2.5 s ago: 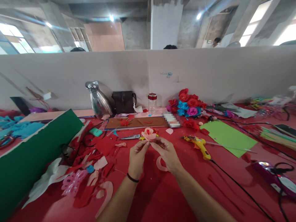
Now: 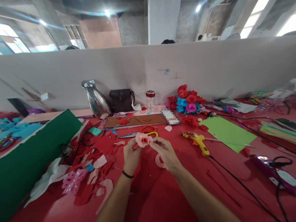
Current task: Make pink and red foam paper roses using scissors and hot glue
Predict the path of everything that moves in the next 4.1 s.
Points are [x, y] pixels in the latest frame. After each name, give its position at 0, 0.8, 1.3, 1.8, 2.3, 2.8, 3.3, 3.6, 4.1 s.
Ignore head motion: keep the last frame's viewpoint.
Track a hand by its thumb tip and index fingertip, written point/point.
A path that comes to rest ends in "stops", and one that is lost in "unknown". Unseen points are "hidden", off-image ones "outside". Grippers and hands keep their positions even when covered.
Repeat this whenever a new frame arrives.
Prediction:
pink foam rose with red center: [144, 140] [145, 142] [146, 141] [147, 142] [147, 142] [150, 143] [150, 143] [143, 137] [144, 138]
left hand: [146, 144]/[145, 140] [149, 146]/[149, 146] [148, 146]/[150, 142] [150, 147]/[151, 140] [151, 148]/[152, 141] [150, 147]/[152, 140] [151, 148]/[152, 140] [147, 142]/[147, 139] [148, 143]/[147, 145]
right hand: [150, 143]/[151, 148] [153, 141]/[153, 145] [155, 138]/[155, 142] [153, 140]/[153, 144] [156, 136]/[156, 143] [158, 135]/[157, 141] [159, 135]/[157, 141] [154, 138]/[154, 139] [149, 141]/[146, 144]

